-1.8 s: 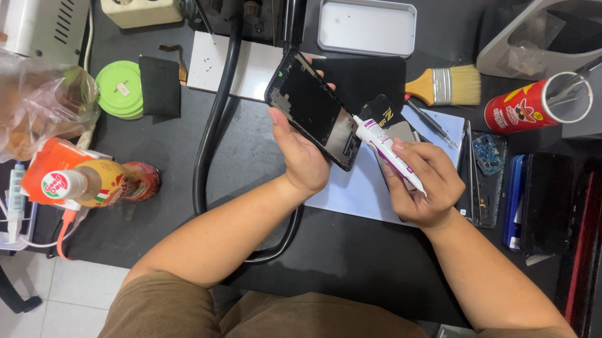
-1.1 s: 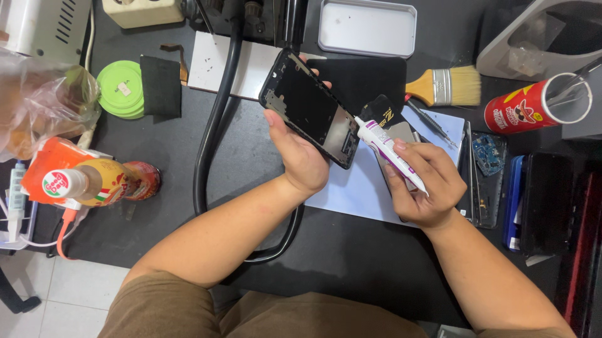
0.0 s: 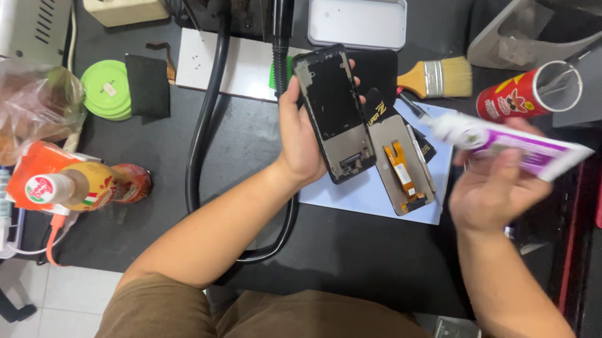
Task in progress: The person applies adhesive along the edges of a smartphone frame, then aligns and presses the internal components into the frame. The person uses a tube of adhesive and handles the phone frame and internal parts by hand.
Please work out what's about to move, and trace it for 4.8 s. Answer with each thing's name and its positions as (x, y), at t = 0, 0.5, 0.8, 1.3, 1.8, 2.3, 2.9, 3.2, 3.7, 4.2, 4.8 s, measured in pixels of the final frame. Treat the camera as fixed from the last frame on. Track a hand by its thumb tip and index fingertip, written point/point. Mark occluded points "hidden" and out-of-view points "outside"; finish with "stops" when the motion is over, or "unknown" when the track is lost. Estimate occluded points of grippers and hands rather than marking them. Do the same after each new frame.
black smartphone frame: (334, 114) (340, 111) (341, 113) (345, 114) (353, 119) (351, 118) (351, 118) (351, 119) (349, 118) (343, 118) (350, 122)
white and purple adhesive tube: (508, 145) (439, 153) (440, 162) (430, 170) (443, 173) (436, 176) (434, 177) (430, 179) (444, 173) (447, 176) (445, 170)
left hand: (290, 78)/(348, 66) (302, 66)/(372, 65) (306, 68)/(372, 68) (313, 72)/(371, 70) (320, 74)/(379, 77) (320, 74)/(378, 78) (319, 75)/(375, 77) (319, 75)/(375, 78) (317, 75)/(377, 82) (311, 74)/(373, 77) (321, 76)/(380, 82)
right hand: (512, 149)/(512, 128) (452, 152)/(439, 138) (447, 164)/(442, 148) (435, 170)/(433, 157) (447, 173)/(440, 159) (440, 175)/(436, 163) (439, 177)/(435, 163) (434, 178)/(430, 164) (449, 172)/(446, 160) (452, 176)/(450, 159) (449, 171)/(447, 157)

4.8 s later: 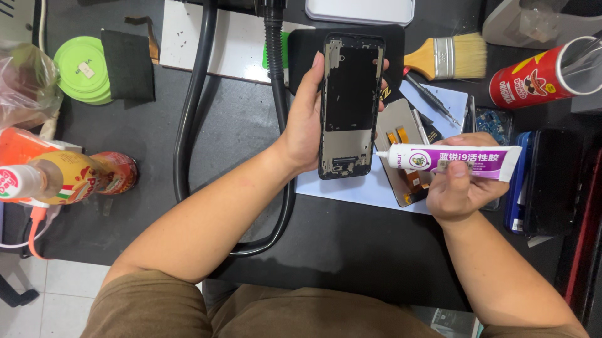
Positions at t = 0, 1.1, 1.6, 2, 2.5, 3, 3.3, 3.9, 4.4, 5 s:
black smartphone frame: (351, 106) (351, 106) (352, 106) (352, 107) (350, 107) (350, 108) (350, 108) (350, 107) (349, 107) (361, 121)
white and purple adhesive tube: (452, 160) (449, 165) (447, 168) (466, 158) (450, 162) (449, 163) (448, 163) (448, 166) (491, 117) (467, 126)
left hand: (319, 54)/(385, 61) (318, 56)/(385, 63) (319, 55)/(385, 63) (320, 54)/(385, 63) (320, 52)/(385, 62) (320, 53)/(385, 64) (319, 52)/(386, 63) (319, 53)/(385, 61) (315, 50)/(384, 60) (338, 66)/(400, 80)
right hand: (457, 160)/(455, 145) (454, 163)/(447, 149) (453, 165)/(445, 152) (469, 164)/(472, 144) (452, 165)/(457, 145) (452, 164)/(456, 146) (452, 164)/(454, 148) (455, 166)/(455, 151) (493, 121)/(504, 103) (453, 139)/(476, 115)

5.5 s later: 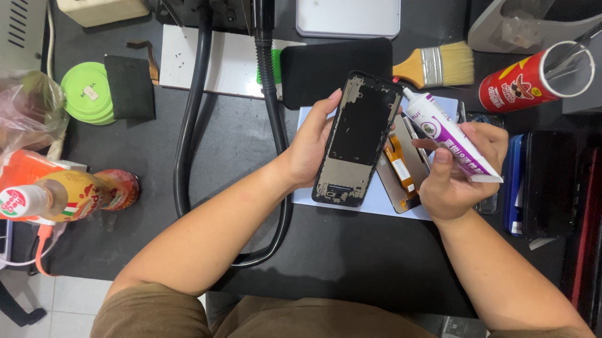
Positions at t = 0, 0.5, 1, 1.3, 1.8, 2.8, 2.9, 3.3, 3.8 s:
black smartphone frame: (357, 139) (358, 140) (358, 138) (358, 138) (355, 135) (348, 127) (346, 127) (346, 126) (353, 136)
white and purple adhesive tube: (451, 138) (450, 138) (449, 137) (449, 137) (455, 132) (396, 118) (390, 119) (387, 121) (397, 131)
left hand: (338, 93)/(394, 113) (340, 96)/(389, 114) (340, 95)/(389, 106) (341, 96)/(388, 105) (337, 91)/(389, 101) (320, 78)/(386, 86) (319, 76)/(384, 84) (321, 74)/(393, 91) (329, 80)/(404, 99)
right hand: (439, 151)/(464, 125) (437, 149)/(455, 124) (437, 146)/(453, 122) (437, 146)/(453, 122) (445, 141)/(461, 123) (387, 142)/(400, 136) (385, 142)/(393, 138) (437, 100)/(438, 86) (427, 134)/(429, 122)

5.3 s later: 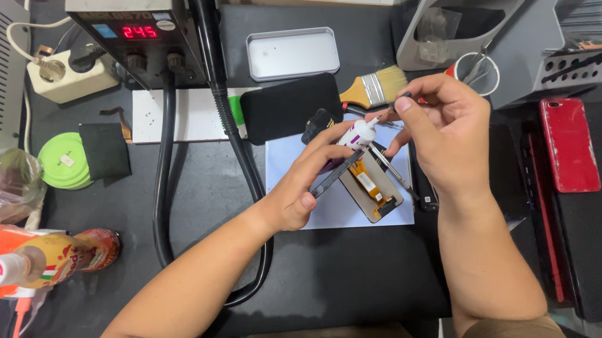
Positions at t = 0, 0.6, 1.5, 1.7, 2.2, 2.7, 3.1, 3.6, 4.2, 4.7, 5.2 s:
black smartphone frame: (337, 174) (337, 174) (335, 174) (335, 175) (324, 177) (321, 173) (316, 170) (312, 166) (301, 150) (296, 149) (294, 145)
white and purple adhesive tube: (347, 145) (349, 145) (347, 146) (346, 146) (347, 139) (355, 139) (353, 145) (350, 144) (406, 58) (377, 68) (374, 74)
small black tube cap: (404, 99) (405, 98) (399, 100) (371, 116) (367, 111) (368, 113) (367, 105) (363, 101) (466, 51) (409, 98) hidden
left hand: (306, 197)/(353, 152) (309, 197)/(355, 153) (308, 196)/(356, 153) (307, 195)/(354, 153) (294, 178)/(353, 149) (282, 156)/(346, 126) (274, 128)/(349, 135) (269, 114)/(349, 125) (253, 109)/(320, 106) (252, 112)/(312, 104) (249, 114)/(303, 100)
right hand: (402, 99)/(401, 93) (400, 99)/(401, 95) (397, 100)/(399, 96) (379, 116)/(383, 106) (377, 112)/(372, 99) (374, 108)/(365, 104) (367, 112)/(355, 113) (358, 118)/(345, 111) (433, 65)/(454, 38) (388, 91)/(404, 82) (323, 159)/(351, 80)

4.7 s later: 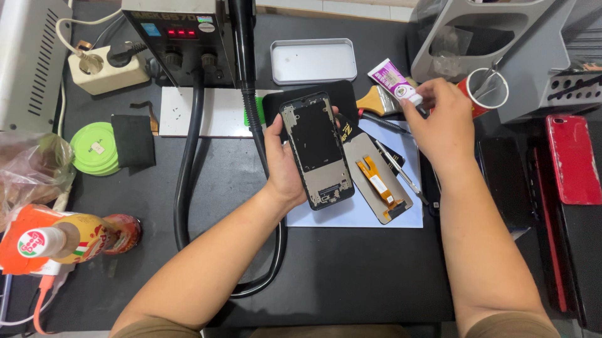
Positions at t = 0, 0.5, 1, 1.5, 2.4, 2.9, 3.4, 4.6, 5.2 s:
black smartphone frame: (317, 150) (315, 147) (333, 144) (340, 139) (324, 135) (321, 136) (315, 133) (330, 137) (303, 120)
small black tube cap: (423, 111) hidden hidden hidden (388, 118) stops
phone display panel with orange flex cable: (377, 178) (377, 178) (377, 178) (377, 178) (377, 186) (374, 182) (411, 121) (416, 120) (398, 128)
left hand: (278, 113)/(335, 109) (275, 115)/(327, 105) (305, 121)/(334, 106) (328, 137)/(347, 114) (297, 124)/(336, 119) (294, 123)/(333, 116) (290, 121)/(329, 115) (316, 135)/(332, 115) (298, 134)/(300, 97)
right hand: (404, 103)/(420, 96) (343, 161)/(374, 89) (336, 179)/(369, 105) (340, 175)/(370, 109) (364, 216)/(391, 176) (369, 214)/(400, 164) (412, 138)/(405, 111) (406, 156)/(401, 120) (396, 167)/(397, 128)

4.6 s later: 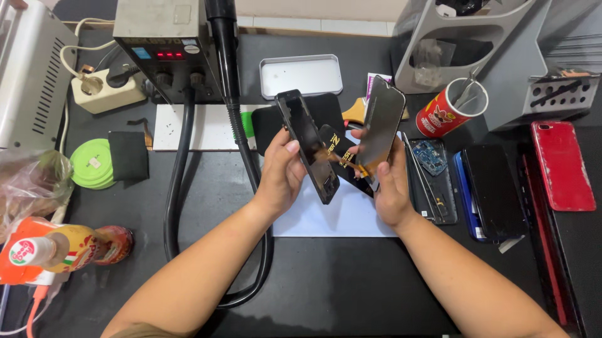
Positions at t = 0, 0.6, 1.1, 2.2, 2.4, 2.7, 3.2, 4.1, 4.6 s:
black smartphone frame: (309, 146) (279, 131) (299, 137) (327, 154) (328, 155) (328, 158) stops
phone display panel with orange flex cable: (381, 125) (365, 133) (358, 135) (349, 147) (345, 150) (335, 154) stops
left hand: (294, 144)/(311, 125) (272, 144)/(278, 110) (300, 153)/(292, 114) (330, 177)/(322, 130) (330, 178)/(322, 129) (332, 180)/(325, 133) (334, 185)/(328, 136) (334, 189)/(326, 137) (334, 195)/(331, 139)
right hand: (382, 161)/(378, 127) (373, 172)/(373, 135) (367, 174)/(372, 137) (341, 195)/(351, 147) (339, 199)/(346, 153) (336, 202)/(341, 156) (336, 206)/(339, 159) (336, 208)/(338, 161) (338, 212)/(343, 165)

